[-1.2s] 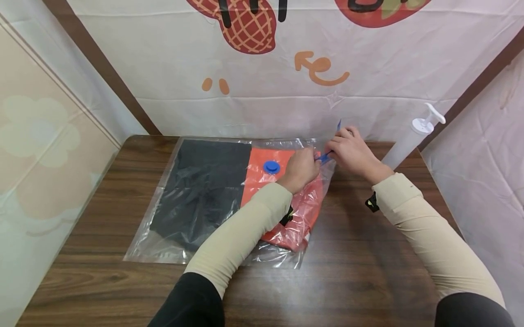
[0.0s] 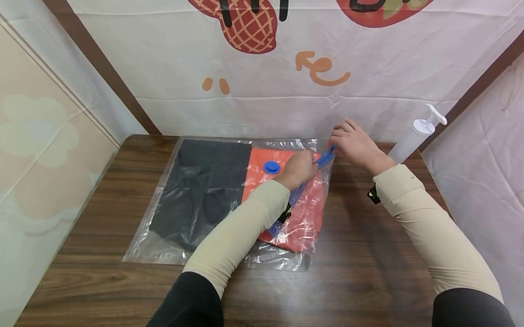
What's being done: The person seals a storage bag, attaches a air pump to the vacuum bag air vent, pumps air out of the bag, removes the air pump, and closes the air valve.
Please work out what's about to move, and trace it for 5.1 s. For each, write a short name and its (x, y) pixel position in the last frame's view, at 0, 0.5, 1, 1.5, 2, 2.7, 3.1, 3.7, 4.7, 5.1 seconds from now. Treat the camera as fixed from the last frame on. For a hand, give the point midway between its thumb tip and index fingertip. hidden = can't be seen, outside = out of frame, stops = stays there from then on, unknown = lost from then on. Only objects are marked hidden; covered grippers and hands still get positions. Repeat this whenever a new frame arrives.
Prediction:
right hand: (322, 150) (318, 153) (318, 158) (315, 158) (315, 157) (319, 150) (318, 151) (315, 153) (320, 147) (324, 144)

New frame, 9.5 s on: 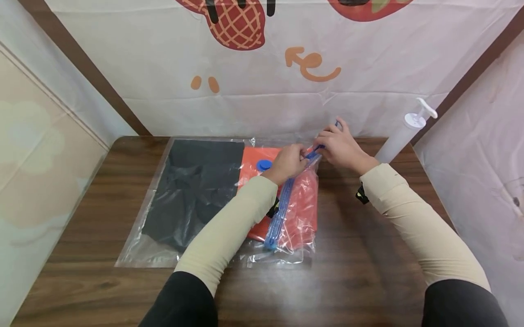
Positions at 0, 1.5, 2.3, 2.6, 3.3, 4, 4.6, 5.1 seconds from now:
left hand: (297, 158) (289, 167) (286, 169) (288, 167) (293, 160) (300, 156) stops

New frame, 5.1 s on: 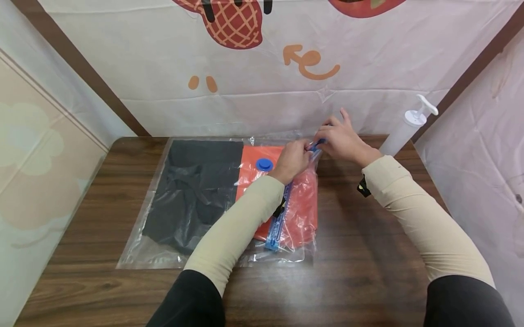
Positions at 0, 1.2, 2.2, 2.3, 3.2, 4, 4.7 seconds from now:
right hand: (306, 146) (311, 140) (317, 130) (316, 131) (319, 128) (311, 136) (315, 159)

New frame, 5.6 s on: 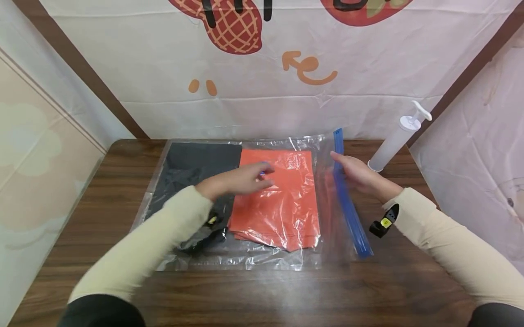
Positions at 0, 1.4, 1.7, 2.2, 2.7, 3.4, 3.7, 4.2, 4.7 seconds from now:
left hand: (264, 177) (193, 222) (193, 223) (192, 222) (203, 185) (240, 158) (245, 164) (246, 168) (245, 169)
right hand: (318, 161) (319, 224) (316, 226) unknown

